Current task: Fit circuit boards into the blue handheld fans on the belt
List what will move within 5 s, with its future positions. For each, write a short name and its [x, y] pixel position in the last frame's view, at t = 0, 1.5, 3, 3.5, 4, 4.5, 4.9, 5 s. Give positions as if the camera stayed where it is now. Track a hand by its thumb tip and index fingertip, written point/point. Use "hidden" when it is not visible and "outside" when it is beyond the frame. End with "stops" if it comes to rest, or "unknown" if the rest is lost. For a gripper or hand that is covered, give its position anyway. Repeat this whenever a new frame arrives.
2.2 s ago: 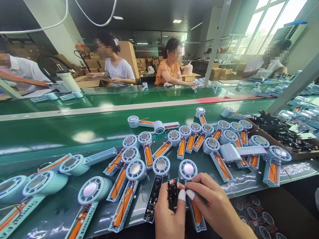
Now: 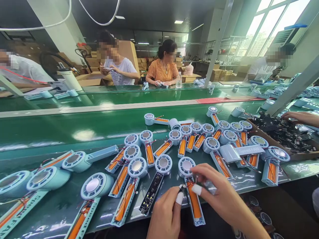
black circuit board: [180, 190] [177, 185] [175, 199] [174, 200] [173, 203] [176, 197] stops
left hand: [180, 194]/[187, 196] [175, 194]/[183, 197] [176, 200]/[180, 189] [178, 197]/[181, 189] [182, 199]/[183, 192] [172, 203]/[178, 185] [171, 207]/[185, 184] [171, 208]/[187, 187]
right hand: [197, 182]/[190, 174] [198, 194]/[183, 176] [193, 186]/[187, 192] [191, 185]/[184, 191] [191, 187]/[182, 190] [206, 193]/[196, 183] [198, 188]/[197, 190] [200, 184]/[195, 186]

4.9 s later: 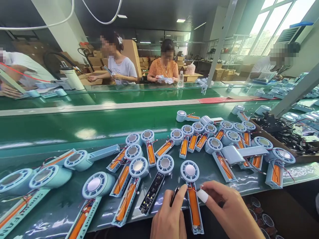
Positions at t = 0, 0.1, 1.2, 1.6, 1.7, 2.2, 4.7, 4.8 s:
black circuit board: [175, 196] [176, 197] [177, 197] [176, 199] [177, 199] [179, 201] [207, 201] [209, 199]
blue handheld fan with orange battery: [192, 187] [192, 187] [192, 187] [192, 187] [192, 187] [192, 187] [184, 195] [183, 194]
left hand: [171, 208]/[186, 185] [172, 209]/[188, 188] [173, 203]/[179, 188] [175, 203]/[179, 188] [176, 203]/[180, 187] [183, 201]/[183, 189] [180, 201]/[177, 184] [178, 199]/[174, 183]
right hand: [200, 190]/[198, 191] [201, 185]/[197, 187] [193, 189]/[181, 186] [191, 188]/[184, 192] [191, 188]/[185, 192] [191, 187]/[185, 190] [199, 200]/[198, 192] [201, 197]/[199, 189]

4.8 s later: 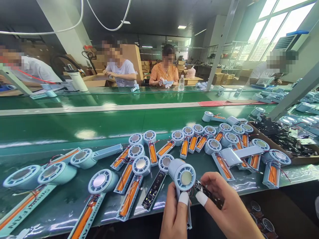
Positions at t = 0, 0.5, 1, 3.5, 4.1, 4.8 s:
black circuit board: [208, 195] [202, 204] [197, 206] [204, 196] [199, 210] [199, 203]
blue handheld fan with orange battery: [184, 191] [187, 192] [188, 195] [193, 186] [192, 184] [195, 185]
left hand: [179, 196]/[175, 182] [182, 194]/[178, 181] [187, 192]/[190, 187] [185, 183]/[185, 180] [189, 189]/[186, 179] [189, 191]/[189, 182]
right hand: [201, 193]/[199, 187] [213, 207]/[209, 212] [194, 208]/[207, 228] [210, 211]/[204, 187] [207, 226]/[195, 189] [202, 219]/[196, 186]

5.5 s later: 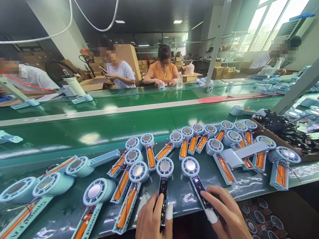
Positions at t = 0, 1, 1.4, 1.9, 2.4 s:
left hand: [163, 205]/[163, 196] [163, 202]/[165, 187] stops
right hand: [214, 209]/[203, 193] [200, 211]/[196, 188] [200, 206]/[196, 188] [201, 204]/[196, 189] [201, 202]/[197, 190]

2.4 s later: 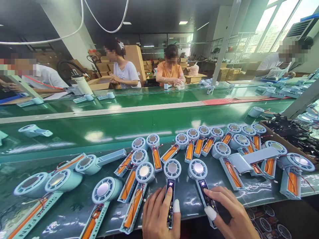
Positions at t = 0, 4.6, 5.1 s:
blue handheld fan with orange battery: [175, 147] [183, 176] [183, 194]
right hand: [209, 206]/[204, 193] [188, 183]/[181, 186] [189, 190]/[181, 181]

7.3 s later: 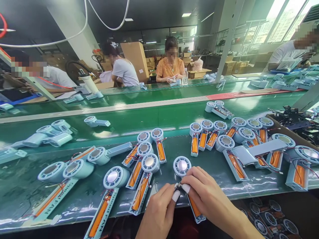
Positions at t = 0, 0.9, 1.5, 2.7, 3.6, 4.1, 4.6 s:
black circuit board: [177, 189] [170, 190] [170, 192] [172, 190] [170, 194] [169, 192] [168, 195]
left hand: [176, 193]/[182, 200] [169, 192]/[171, 181] [170, 192]/[170, 181] [173, 190]/[172, 180] [173, 194]/[179, 187] [170, 194]/[171, 178] [166, 201]/[181, 185]
right hand: [190, 183]/[182, 187] [204, 188]/[195, 176] [191, 176]/[182, 170] [187, 184]/[179, 187] [183, 184]/[176, 190] [197, 194]/[184, 193] [188, 182]/[183, 185]

